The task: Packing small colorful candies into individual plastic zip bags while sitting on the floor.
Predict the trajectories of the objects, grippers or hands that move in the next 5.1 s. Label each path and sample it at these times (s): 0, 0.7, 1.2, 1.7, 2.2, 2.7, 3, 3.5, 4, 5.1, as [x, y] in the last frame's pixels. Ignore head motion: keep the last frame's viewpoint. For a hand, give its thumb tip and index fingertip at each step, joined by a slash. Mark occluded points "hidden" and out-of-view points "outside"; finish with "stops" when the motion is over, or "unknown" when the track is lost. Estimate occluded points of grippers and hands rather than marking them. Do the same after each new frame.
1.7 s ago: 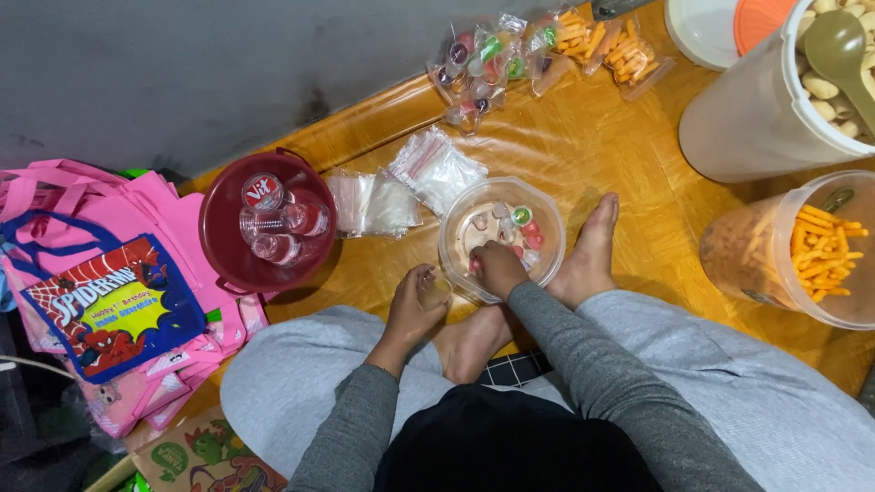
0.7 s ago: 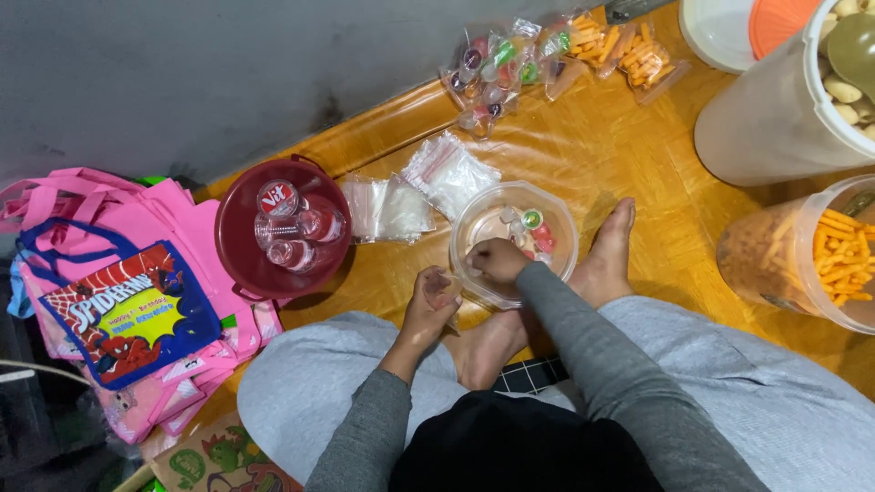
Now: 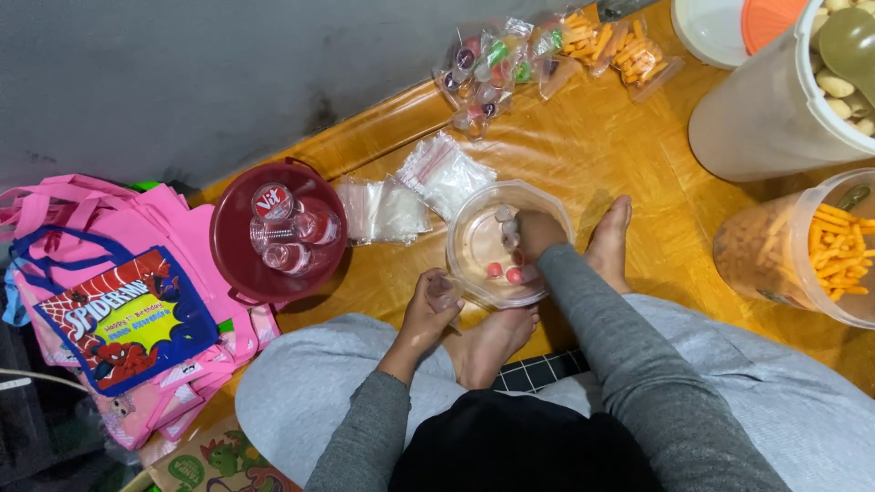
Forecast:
clear round plastic bowl: [510, 243] [510, 243] [510, 243] [489, 263] stops
small clear zip bag: [442, 292] [439, 294] [443, 294] [434, 295] [431, 293] [432, 291] [432, 292] [431, 293] [431, 294] [442, 322]
green jelly candy cup: [502, 242] [437, 300] [439, 301] [427, 302] [426, 300] [426, 298] [426, 298] [427, 298] [427, 300] [426, 317]
red jelly candy cup: hidden hidden [509, 297] [509, 297] [509, 297] [509, 297] [509, 297] [482, 295] [456, 293] hidden
left hand: [463, 303]/[443, 272] [461, 305]/[444, 273] [462, 303]/[446, 274] [453, 302]/[437, 276] [449, 299]/[432, 273] [447, 297]/[429, 271] [447, 300]/[429, 272] [448, 300]/[431, 273] [451, 304]/[432, 273] [424, 295]/[420, 275]
right hand: [519, 241]/[516, 226] [474, 249]/[467, 233] [572, 234]/[569, 224] [540, 286]/[550, 287] [517, 255]/[524, 233] [542, 247]/[526, 233] [537, 250]/[522, 233] [480, 301]/[481, 293] [456, 272]/[448, 258] [468, 287]/[460, 249]

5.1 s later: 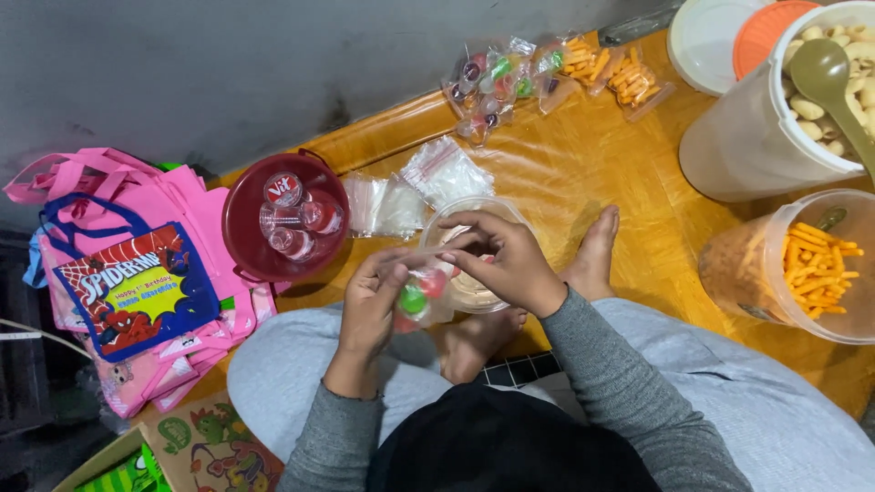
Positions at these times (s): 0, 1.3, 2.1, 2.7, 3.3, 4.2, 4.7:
green jelly candy cup: [412, 299] [415, 307] [413, 290] [418, 284] [418, 283] [419, 278] [412, 281]
red jelly candy cup: [432, 283] [410, 278] [402, 221] [384, 188] [385, 195] [398, 202] [406, 214]
left hand: [407, 268]/[406, 251] [404, 284]/[408, 280] [395, 271]/[402, 277] [405, 263]/[410, 262] [413, 263]/[417, 265] [415, 266]/[422, 267] [405, 263]/[410, 264]
right hand: [446, 257]/[440, 222] [415, 290]/[413, 280] [441, 253]/[447, 256] [428, 257]/[431, 254] [423, 267]/[430, 264] [429, 269]/[435, 266] [443, 264]/[449, 265]

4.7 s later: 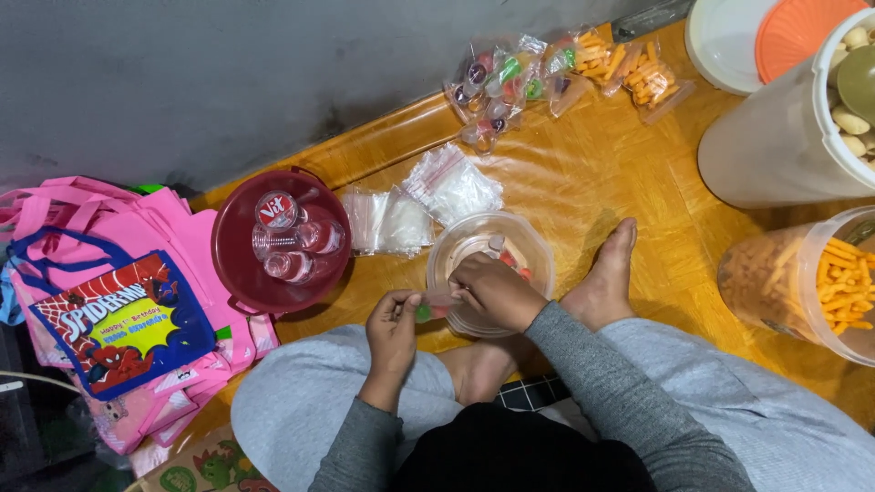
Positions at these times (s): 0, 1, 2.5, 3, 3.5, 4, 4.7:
small clear zip bag: [435, 303] [556, 44] stops
small clear zip bag: hidden [457, 191] [438, 310] [454, 326] [456, 350] [420, 319] [422, 307]
left hand: [414, 295]/[419, 296] [396, 275]/[396, 268] [416, 299]/[415, 314] [469, 362]/[437, 292] [471, 382]/[452, 313] [445, 331]/[425, 295] [448, 318]/[424, 284]
right hand: [455, 293]/[461, 294] [459, 197]/[477, 172] [446, 296]/[449, 293] [454, 323]/[445, 317] [444, 338]/[449, 347] [511, 237]/[507, 233] [486, 320]/[485, 306]

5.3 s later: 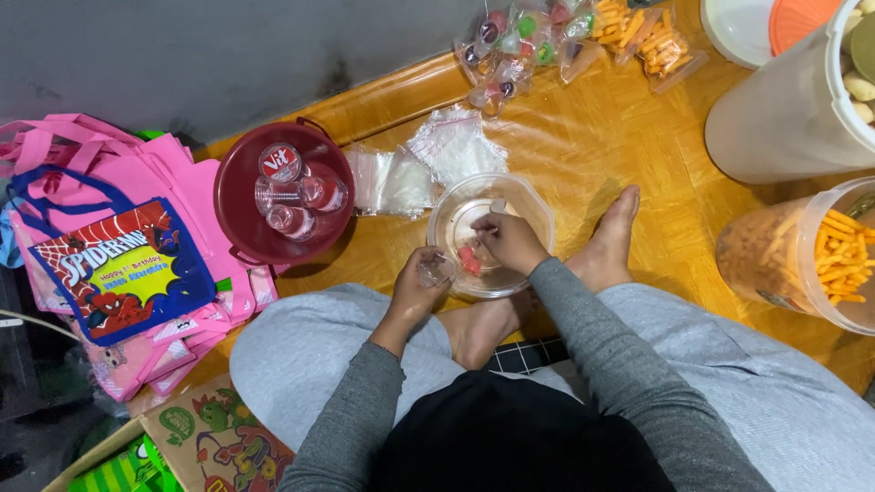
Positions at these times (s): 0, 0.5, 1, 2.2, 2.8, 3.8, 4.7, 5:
small clear zip bag: [433, 272] [437, 272] [435, 271] [428, 272] [430, 328] [449, 294] [446, 284] [443, 289]
red jelly candy cup: [465, 254] [465, 254] [465, 254] [424, 279] [434, 322] [447, 296] [447, 283] [444, 291]
left hand: [454, 282]/[440, 253] [458, 285]/[442, 253] [456, 285]/[439, 255] [448, 283]/[434, 255] [433, 316]/[438, 261] [428, 272]/[424, 263] [431, 271]/[429, 265] [430, 277]/[430, 274]
right hand: [478, 233]/[473, 227] [477, 254]/[474, 252] [471, 277]/[467, 267] [460, 282]/[457, 278] [446, 305]/[445, 298] [472, 280]/[468, 274] [456, 277]/[457, 271] [447, 279]/[447, 277]

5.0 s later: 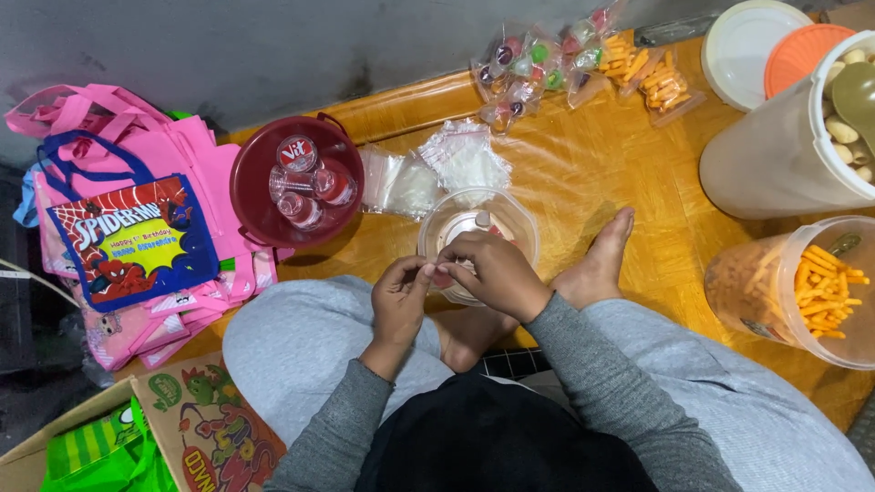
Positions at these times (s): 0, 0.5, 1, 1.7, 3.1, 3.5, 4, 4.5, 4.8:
small clear zip bag: [440, 277] [432, 281] [423, 273] [431, 263] [440, 271] [503, 199] [557, 39] stops
red jelly candy cup: [442, 279] [431, 282] [423, 275] [432, 263] [443, 271] [501, 190] [557, 34] stops
left hand: [429, 265]/[429, 263] [420, 263]/[423, 263] [398, 254]/[401, 257] [397, 237]/[407, 240] [411, 244]/[413, 248] [414, 236]/[409, 215] [381, 225]/[382, 220] [392, 225]/[392, 222] [437, 241]/[401, 191]
right hand: [446, 267]/[446, 266] [432, 267]/[432, 266] [448, 245]/[451, 248] [456, 236]/[457, 236] [462, 235]/[476, 240] [523, 161]/[526, 162] [468, 174]/[487, 165] [464, 172]/[468, 177] [470, 169]/[464, 172]

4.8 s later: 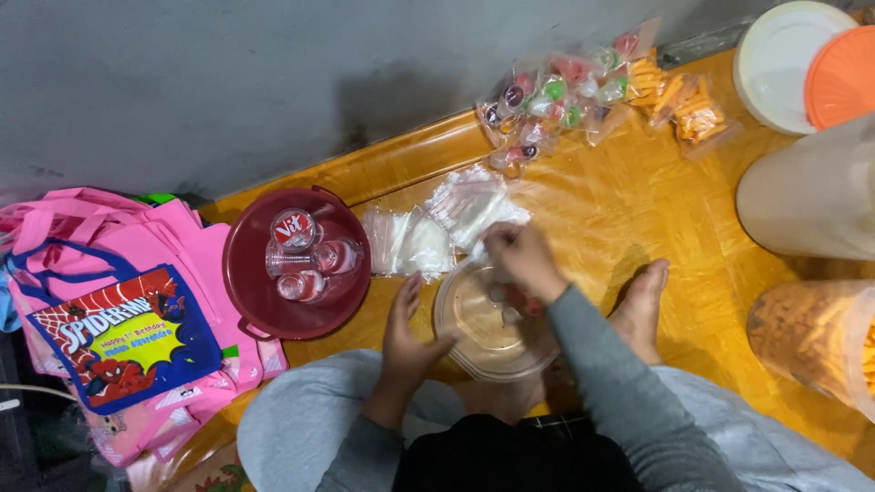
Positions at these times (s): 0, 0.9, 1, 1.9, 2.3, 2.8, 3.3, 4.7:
small clear zip bag: [485, 243] [446, 362] [453, 367] [436, 359] [442, 351] [439, 351] [438, 348] [436, 357]
pale jelly candy cup: hidden hidden hidden [494, 294] [490, 310] [434, 355] [436, 352] hidden
red jelly candy cup: hidden hidden hidden hidden [537, 305] [537, 305] hidden [499, 324]
left hand: [460, 338]/[413, 278] [435, 352]/[428, 361] [428, 353]/[424, 372] [466, 374]/[436, 325] [471, 360]/[449, 327] [468, 357]/[446, 326] [465, 354]/[442, 321] [468, 367]/[446, 332]
right hand: [487, 242]/[480, 242] [477, 344]/[471, 348] [470, 352]/[463, 346] [496, 319]/[499, 297] [473, 327]/[473, 304] [485, 308]/[484, 302] [466, 325]/[454, 308] [492, 326]/[494, 319]

